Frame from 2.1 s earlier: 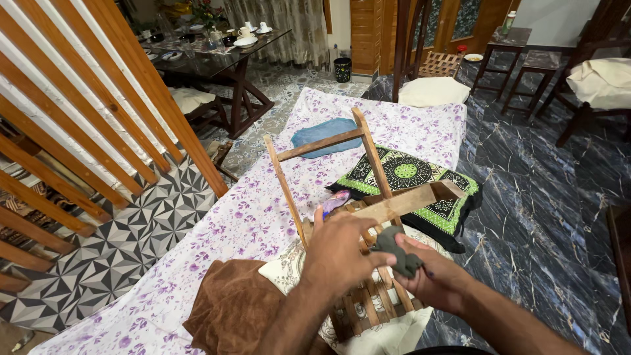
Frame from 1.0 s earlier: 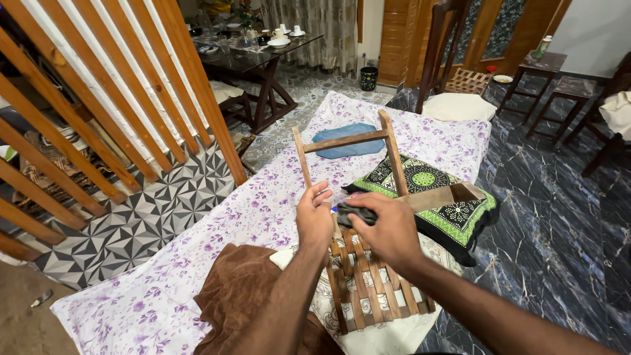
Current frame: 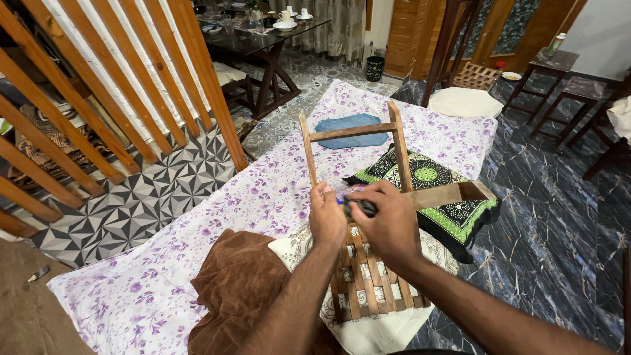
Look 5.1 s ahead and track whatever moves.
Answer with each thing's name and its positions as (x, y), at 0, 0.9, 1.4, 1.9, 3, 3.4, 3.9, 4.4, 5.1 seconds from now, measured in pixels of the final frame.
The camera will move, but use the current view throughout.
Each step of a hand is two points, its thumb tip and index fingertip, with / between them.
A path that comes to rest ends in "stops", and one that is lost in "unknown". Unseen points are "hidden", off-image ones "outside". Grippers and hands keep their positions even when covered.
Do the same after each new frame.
dark gray scouring pad: (361, 207) (359, 228) (363, 219) (374, 221) (406, 212) (396, 219) (412, 218) (420, 222) (424, 201)
left hand: (326, 188)/(325, 184) (320, 189)/(318, 186) (329, 187)/(324, 181) (327, 190)/(325, 185) (340, 188)/(345, 184) (338, 185)/(345, 183) (352, 189)/(351, 185) stops
right hand: (355, 208)/(355, 199) (347, 228)/(345, 216) (354, 218)/(353, 207) (365, 219)/(364, 208) (394, 211)/(395, 206) (386, 220)/(384, 210) (398, 217)/(398, 209) (406, 223)/(403, 215) (411, 203)/(413, 197)

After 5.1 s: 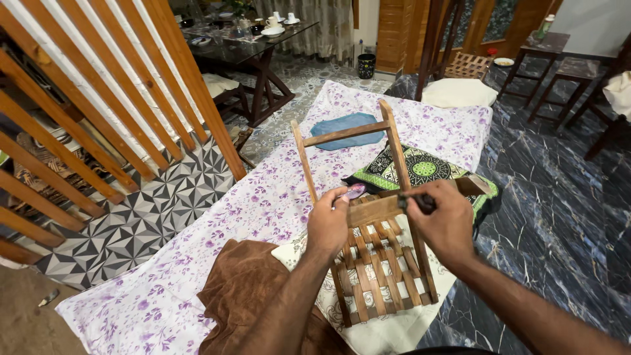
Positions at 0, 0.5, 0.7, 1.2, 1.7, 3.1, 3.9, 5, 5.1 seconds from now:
wooden folding chair: (370, 213) (375, 213) (379, 211) (383, 209) (380, 209) (388, 207) (382, 202) (382, 206) (382, 207)
dark gray scouring pad: (419, 202) (411, 211) (418, 214) (421, 208) (427, 214) (429, 191) (425, 203) (412, 216) (413, 216)
left hand: (344, 195)/(344, 190) (373, 206)/(363, 184) (394, 204)/(379, 202) (389, 201)/(384, 204) (385, 200)/(381, 202) (386, 205)/(380, 204) (386, 201)/(381, 195) (380, 201)/(384, 193) (380, 200)/(385, 193)
right hand: (406, 204)/(408, 198) (402, 214)/(402, 200) (408, 217)/(412, 202) (412, 210)/(411, 194) (420, 217)/(418, 202) (434, 202)/(433, 182) (429, 212)/(421, 193) (409, 191)/(415, 215) (412, 192)/(416, 212)

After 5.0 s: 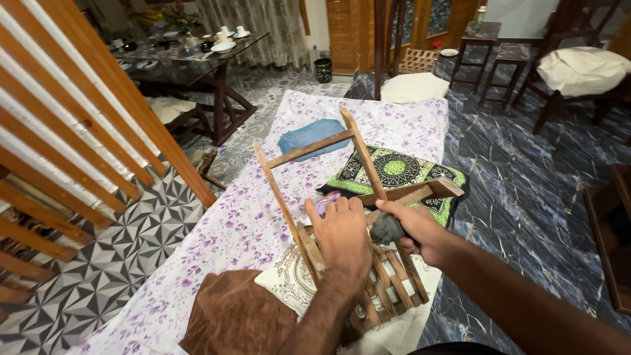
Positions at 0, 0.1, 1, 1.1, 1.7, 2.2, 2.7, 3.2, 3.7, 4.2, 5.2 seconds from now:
wooden folding chair: (355, 225) (355, 226) (355, 233) (351, 232) (343, 232) (344, 235) (342, 236) (347, 239) (350, 237) (355, 235) (366, 230)
dark gray scouring pad: (386, 229) (388, 229) (383, 249) (378, 249) (339, 253) (349, 248) (368, 232) (389, 230) (400, 219) (409, 214) (434, 212)
left hand: (352, 221)/(355, 211) (352, 220)/(355, 211) (311, 216)/(319, 203) (307, 222)/(313, 206) (303, 226)/(310, 210) (305, 230)/(310, 212) (307, 227)/(313, 213) (311, 225)/(318, 217) (312, 222)/(319, 214) (337, 222)/(342, 209) (375, 229)/(372, 213)
right hand: (380, 203)/(389, 228) (383, 204)/(390, 225) (385, 256)/(379, 245) (370, 261)/(369, 257) (349, 267)/(333, 252) (351, 262)/(338, 247) (373, 246)/(363, 230) (391, 240)/(383, 223) (401, 224)/(397, 206) (417, 223)/(408, 202) (437, 222)/(434, 191)

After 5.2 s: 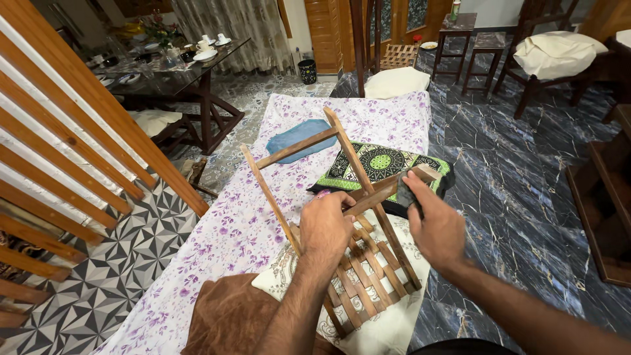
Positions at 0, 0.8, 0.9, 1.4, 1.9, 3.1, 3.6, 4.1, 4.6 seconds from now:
dark gray scouring pad: (408, 197) (393, 197) (398, 197) (397, 180) hidden (393, 185) (378, 188) (316, 241) (356, 208)
left hand: (353, 218)/(350, 203) (351, 218)/(348, 204) (350, 217)/(348, 203) (348, 214)/(344, 206) (349, 216)/(336, 211) (349, 217)/(341, 213) (312, 192)/(316, 187) (293, 191)/(301, 185) (312, 199)/(310, 199)
right hand: (412, 206)/(406, 177) (406, 220)/(395, 183) (414, 211)/(404, 178) (403, 183)/(392, 165) (390, 183)/(385, 178) (403, 197)/(392, 190) (394, 198)/(385, 185) (315, 247)/(309, 235) (363, 218)/(346, 200)

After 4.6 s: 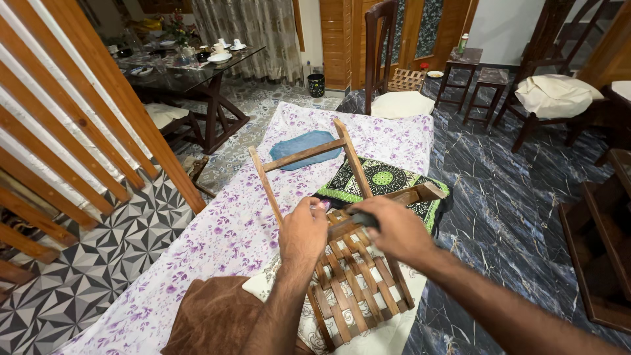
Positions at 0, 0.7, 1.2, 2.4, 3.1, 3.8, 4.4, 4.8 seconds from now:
wooden folding chair: (345, 229) (346, 233) (345, 225) (360, 216) (348, 211) (323, 224) (333, 230) (341, 236)
dark gray scouring pad: (363, 219) (404, 211) (436, 231) hidden (385, 194) (369, 211) (352, 229) (350, 224)
left hand: (320, 205)/(318, 205) (344, 225)/(332, 233) (338, 222)/(328, 224) (378, 213)/(351, 207) (339, 221)/(333, 203) (291, 241)/(274, 224) (218, 244)/(230, 236) (283, 226)/(277, 225)
right hand: (369, 229)/(353, 210) (403, 223)/(397, 190) (433, 239)/(424, 214) (410, 212)/(397, 183) (384, 205)/(368, 185) (349, 216)/(342, 201) (341, 224)/(354, 209) (334, 216)/(356, 215)

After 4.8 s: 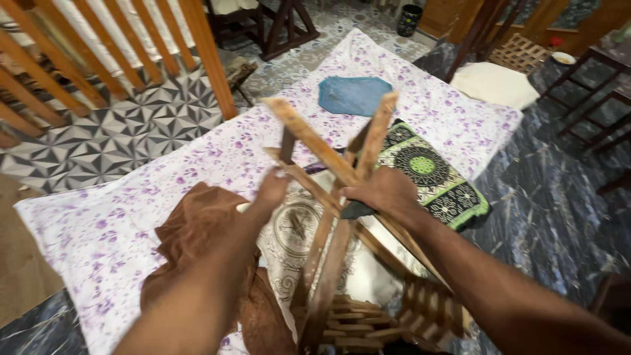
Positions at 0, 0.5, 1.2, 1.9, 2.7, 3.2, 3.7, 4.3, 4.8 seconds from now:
wooden folding chair: (345, 212) (340, 212) (337, 209) (330, 206) (324, 196) (322, 188) (309, 176) (309, 171) (318, 169)
dark gray scouring pad: (357, 209) (367, 221) (379, 237) (380, 232) (372, 218) (314, 132) hidden hidden (300, 112)
pink spray bottle with white nozzle: (317, 168) (317, 168) (317, 168) (317, 168) (317, 168) (317, 168) hidden hidden (293, 114)
left hand: (292, 174)/(288, 170) (344, 247)/(327, 212) (347, 276)/(324, 243) (307, 271)/(301, 234) (320, 210)/(305, 169) (320, 143)/(315, 142) (311, 138)/(310, 143) (310, 136)/(311, 142) (317, 129)/(315, 126)
right hand: (343, 193)/(370, 201) (340, 203)/(363, 200) (377, 222)/(389, 206) (378, 219)/(384, 200) (362, 204)/(370, 186) (287, 127)/(296, 128) (281, 169)/(279, 168) (288, 173)/(284, 174) (282, 100)/(278, 94)

